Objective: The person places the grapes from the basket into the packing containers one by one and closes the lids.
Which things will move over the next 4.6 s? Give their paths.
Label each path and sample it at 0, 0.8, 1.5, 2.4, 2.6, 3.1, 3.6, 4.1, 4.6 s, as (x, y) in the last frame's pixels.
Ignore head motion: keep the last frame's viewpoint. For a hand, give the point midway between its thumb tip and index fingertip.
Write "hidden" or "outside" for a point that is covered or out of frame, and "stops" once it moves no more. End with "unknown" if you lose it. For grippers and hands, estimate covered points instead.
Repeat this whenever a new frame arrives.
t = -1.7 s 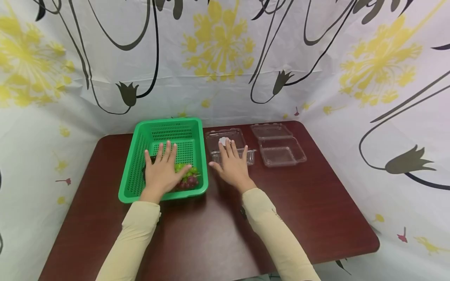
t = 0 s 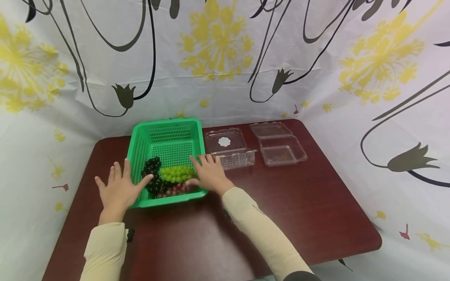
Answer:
left hand: (142, 167) (129, 181) (128, 185) (130, 189) stops
right hand: (192, 169) (197, 182) (196, 180) (196, 180) (197, 180) (197, 178) (197, 178) (196, 179) (198, 176)

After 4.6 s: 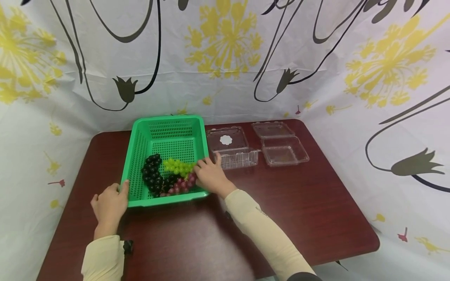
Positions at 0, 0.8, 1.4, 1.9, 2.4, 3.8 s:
red grape bunch: (181, 185) (184, 181) (189, 176) (191, 172) (202, 157) (246, 141)
left hand: (129, 189) (127, 184) (125, 184) (127, 179) (143, 170) (218, 156)
right hand: (200, 175) (201, 171) (203, 168) (205, 163) (218, 151) (263, 141)

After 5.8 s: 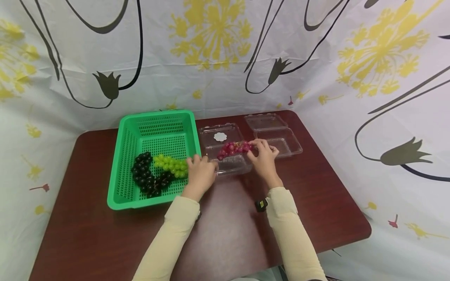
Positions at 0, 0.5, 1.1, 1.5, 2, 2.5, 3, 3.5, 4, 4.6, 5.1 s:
red grape bunch: (235, 149) (229, 155) (228, 155) (227, 158) (229, 160) (229, 160) (229, 160) (225, 161) stops
left hand: (221, 171) (221, 175) (222, 177) (223, 177) (223, 176) (223, 177) (224, 178) (225, 174) (222, 168) (194, 161) (156, 163)
right hand: (253, 148) (244, 153) (243, 153) (245, 155) (246, 158) (246, 160) (243, 160) (241, 157) (236, 149) (219, 145) (194, 153)

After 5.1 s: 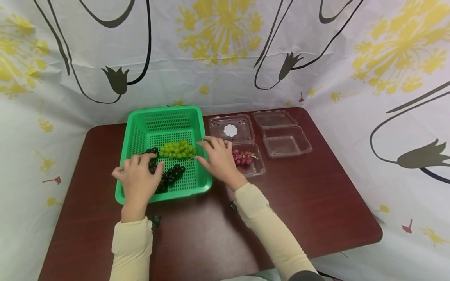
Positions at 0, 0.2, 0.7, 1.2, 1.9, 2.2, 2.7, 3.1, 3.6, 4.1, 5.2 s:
black grape bunch: (172, 175) (172, 175) (172, 175) (172, 175) (172, 175) (172, 175) (172, 175) (163, 181) (164, 180) (165, 179) (168, 174)
left hand: (163, 159) (146, 166) (122, 182) (122, 191) (123, 194) stops
right hand: (200, 151) (193, 156) (177, 165) (173, 170) (172, 177) (169, 180) (171, 179) (173, 178) (178, 176) (180, 175) (182, 168)

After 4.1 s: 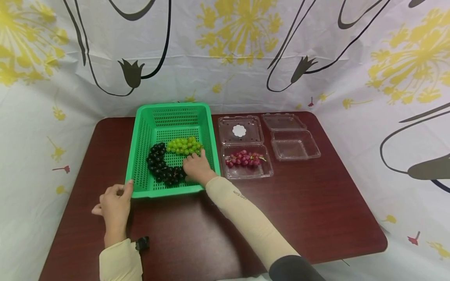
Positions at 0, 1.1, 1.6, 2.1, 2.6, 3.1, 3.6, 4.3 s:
black grape bunch: (174, 175) (178, 170) (180, 166) (185, 159) (195, 146) (209, 137) (227, 137) (241, 154)
left hand: (134, 187) (134, 187) (132, 185) (130, 186) (182, 181) (216, 172) (235, 175) (232, 177)
right hand: (188, 171) (191, 165) (194, 159) (200, 152) (210, 141) (224, 133) (243, 133) (254, 152)

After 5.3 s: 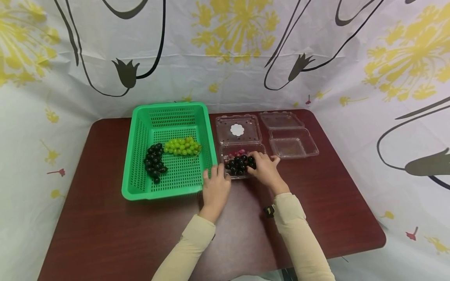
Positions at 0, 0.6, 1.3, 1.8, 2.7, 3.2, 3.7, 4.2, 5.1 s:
right hand: (252, 161) (252, 163) (255, 165) (254, 166) (254, 165) (265, 139) (264, 133) (264, 131) (269, 124)

